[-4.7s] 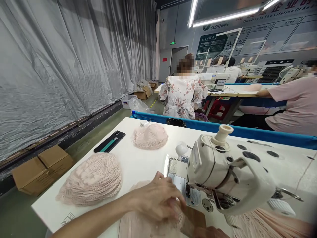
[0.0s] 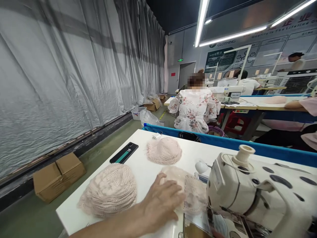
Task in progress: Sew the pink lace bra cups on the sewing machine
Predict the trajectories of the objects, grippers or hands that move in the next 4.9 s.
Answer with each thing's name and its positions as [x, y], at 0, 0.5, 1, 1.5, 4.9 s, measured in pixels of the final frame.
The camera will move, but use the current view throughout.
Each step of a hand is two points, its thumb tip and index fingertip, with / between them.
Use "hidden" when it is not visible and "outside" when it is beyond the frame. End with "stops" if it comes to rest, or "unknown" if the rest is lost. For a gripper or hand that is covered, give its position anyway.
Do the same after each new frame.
pink lace and mesh bra cup: [184, 192] outside hidden hidden hidden
left hand: [183, 215]/[184, 196] outside unknown

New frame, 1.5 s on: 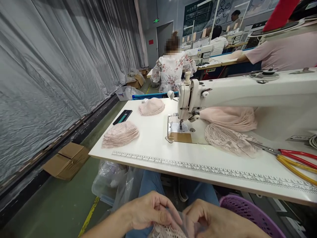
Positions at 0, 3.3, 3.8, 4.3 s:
pink lace and mesh bra cup: [168, 231] [195, 217] [182, 224] [182, 224]
left hand: [171, 219]/[177, 221] [191, 208]/[190, 213] [188, 221]/[179, 223] [182, 215]/[178, 222]

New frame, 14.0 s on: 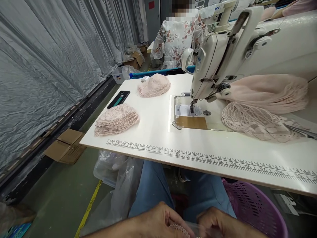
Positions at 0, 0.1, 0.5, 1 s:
pink lace and mesh bra cup: [185, 231] [191, 233] [187, 236] [189, 237]
left hand: outside/[192, 237] outside/[192, 236] [184, 235]/[183, 231] outside/[185, 235]

